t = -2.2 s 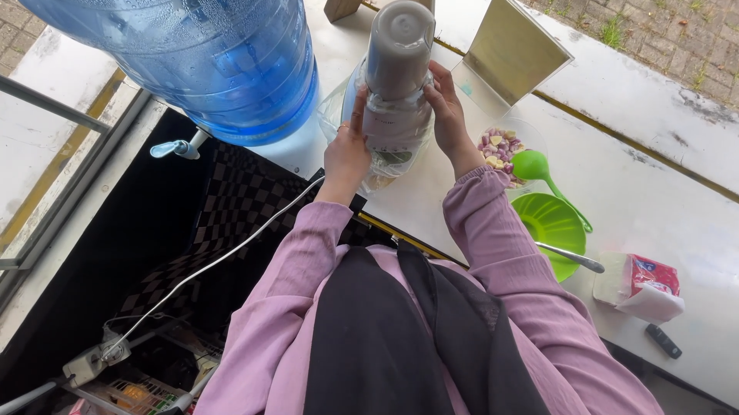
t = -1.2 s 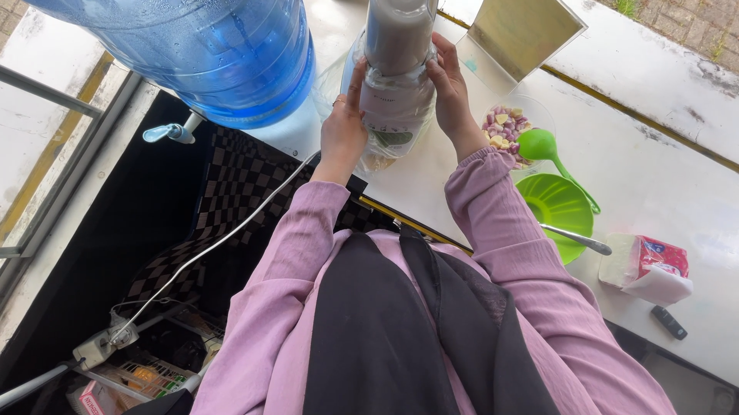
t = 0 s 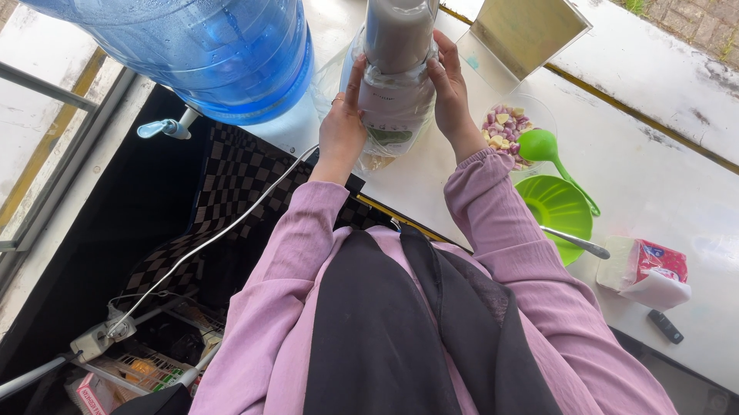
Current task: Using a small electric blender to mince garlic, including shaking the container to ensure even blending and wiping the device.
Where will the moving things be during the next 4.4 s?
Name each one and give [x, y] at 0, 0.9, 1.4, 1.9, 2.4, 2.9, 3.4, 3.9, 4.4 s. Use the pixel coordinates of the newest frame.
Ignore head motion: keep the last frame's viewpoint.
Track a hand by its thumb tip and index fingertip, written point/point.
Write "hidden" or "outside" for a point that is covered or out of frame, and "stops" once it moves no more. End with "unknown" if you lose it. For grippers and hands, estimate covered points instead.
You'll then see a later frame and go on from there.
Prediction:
right hand: [431, 60]/[429, 32] [432, 59]/[429, 33] [432, 59]/[431, 33] [433, 60]/[430, 34] [433, 62]/[431, 35] [433, 62]/[431, 35] [433, 63]/[431, 36] [434, 64]/[432, 36] [443, 77]/[447, 56]

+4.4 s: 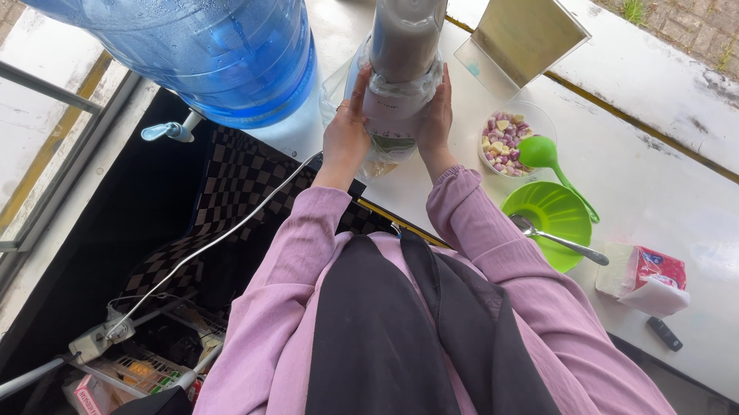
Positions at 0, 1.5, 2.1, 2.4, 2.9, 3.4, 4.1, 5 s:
clear plastic cover: [380, 121] [381, 118] [380, 116] [380, 117] [383, 118] [381, 116] [383, 111] [391, 110]
left hand: [362, 122]/[364, 70] [364, 121]/[365, 68] [365, 121]/[365, 68] [365, 121]/[359, 70] [361, 141]/[332, 100] [363, 145]/[341, 104] [362, 143]/[346, 101] [379, 144]/[380, 143]

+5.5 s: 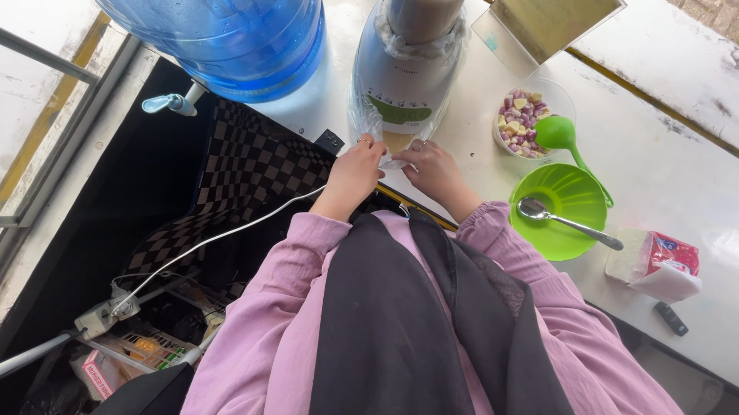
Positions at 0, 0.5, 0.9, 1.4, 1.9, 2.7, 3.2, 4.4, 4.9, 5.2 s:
clear plastic cover: [400, 101] [400, 100] [399, 104] [400, 98] [398, 89] [394, 67] stops
left hand: [384, 174]/[381, 157] [380, 171]/[377, 160] [376, 171]/[377, 162] [372, 161]/[370, 154] [367, 126]/[354, 122] [398, 92]/[389, 49] [400, 90]/[390, 44] [377, 108]/[389, 50] stops
right hand: [405, 166]/[398, 159] [415, 177]/[407, 166] [403, 188]/[398, 172] [409, 182]/[398, 165] [425, 133]/[420, 126] [436, 93]/[441, 57] [441, 72]/[431, 51] [446, 73]/[431, 55] [445, 67]/[431, 57] [447, 66]/[431, 61]

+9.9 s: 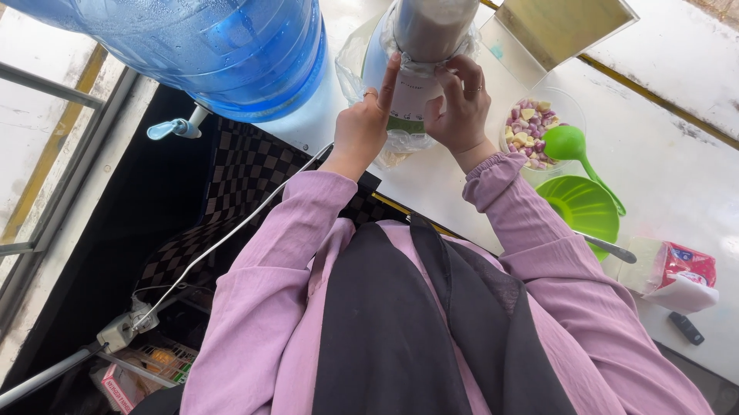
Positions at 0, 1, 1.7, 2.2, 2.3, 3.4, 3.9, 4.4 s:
left hand: [373, 114]/[395, 66] [380, 121]/[397, 63] [385, 115]/[395, 61] [389, 115]/[395, 63] [386, 114]/[394, 62] stops

